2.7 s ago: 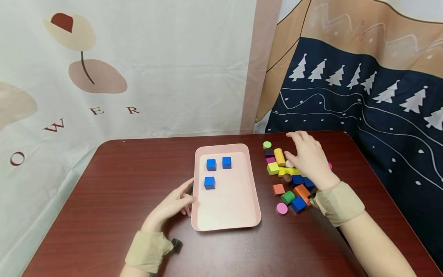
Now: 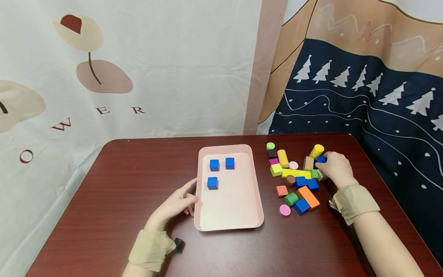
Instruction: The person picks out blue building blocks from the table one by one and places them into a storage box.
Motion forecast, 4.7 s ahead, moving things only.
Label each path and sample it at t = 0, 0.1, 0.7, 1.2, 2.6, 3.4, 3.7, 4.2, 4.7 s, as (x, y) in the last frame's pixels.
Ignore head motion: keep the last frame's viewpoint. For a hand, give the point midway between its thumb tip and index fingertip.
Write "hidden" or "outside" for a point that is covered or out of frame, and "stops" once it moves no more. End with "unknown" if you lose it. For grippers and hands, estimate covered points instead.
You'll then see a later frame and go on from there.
blue cube block: (321, 159) (322, 159) (321, 156) (315, 153) (266, 150) (247, 154) (244, 155) (240, 158) (239, 160)
right hand: (315, 162) (316, 162) (316, 157) (308, 153) (257, 150) (237, 155) (234, 156) (230, 161) (231, 162)

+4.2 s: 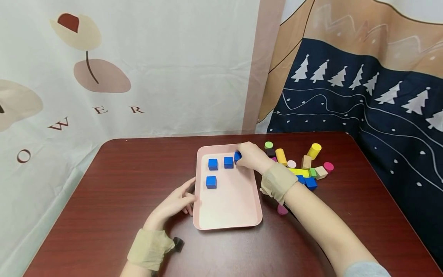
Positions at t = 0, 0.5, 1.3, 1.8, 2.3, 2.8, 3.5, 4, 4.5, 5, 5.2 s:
right hand: (229, 160) (229, 161) (230, 164) (229, 163) (233, 155) (249, 150) (273, 156) (289, 169) (290, 176) (287, 179) (287, 179)

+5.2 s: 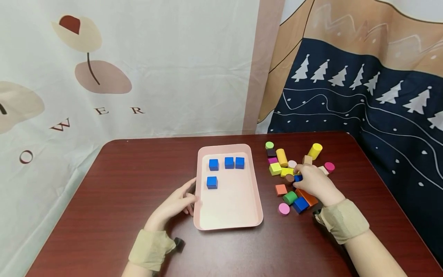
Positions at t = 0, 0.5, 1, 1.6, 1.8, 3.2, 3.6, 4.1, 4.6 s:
blue cube block: (298, 178) (298, 176) (294, 169) (272, 162) (264, 161) (227, 169) (226, 172) stops
right hand: (288, 180) (288, 179) (285, 170) (261, 162) (254, 162) (217, 171) (218, 174) stops

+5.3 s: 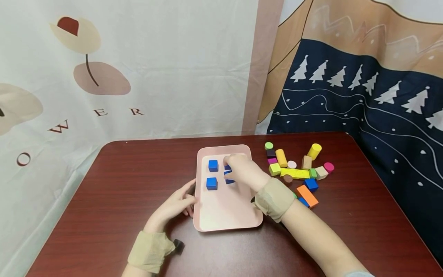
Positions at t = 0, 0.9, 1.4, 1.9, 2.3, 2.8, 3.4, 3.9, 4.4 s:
blue cube block: (304, 202) (304, 202) (304, 202) (304, 202) (304, 202) (299, 205) (299, 205) (295, 193) (280, 179)
right hand: (218, 173) (242, 166) (268, 171) (282, 191) (289, 208) (293, 211) (292, 208) (284, 195) (270, 180)

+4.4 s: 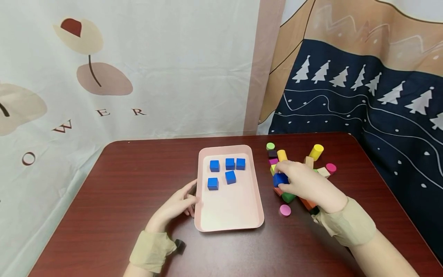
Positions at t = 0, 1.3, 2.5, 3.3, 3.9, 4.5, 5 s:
blue cube block: (280, 180) (232, 177) (224, 190) stops
right hand: (271, 181) (223, 179) (214, 193) (214, 194) (217, 185) (252, 175) (281, 172)

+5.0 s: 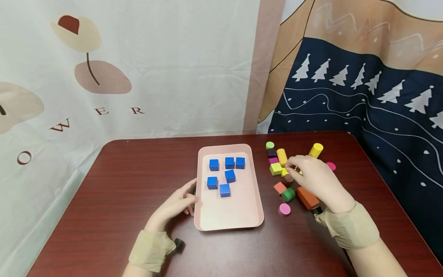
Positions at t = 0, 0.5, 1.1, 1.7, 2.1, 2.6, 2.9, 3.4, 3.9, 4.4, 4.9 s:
blue cube block: (313, 184) (313, 184) (313, 184) (313, 184) (313, 183) (312, 179) (309, 174) (297, 168) (279, 167) (259, 169) (246, 176)
right hand: (281, 171) (297, 174) (304, 183) (303, 185) (304, 185) (304, 180) (300, 175) (288, 169) (270, 166) (249, 170) (236, 177)

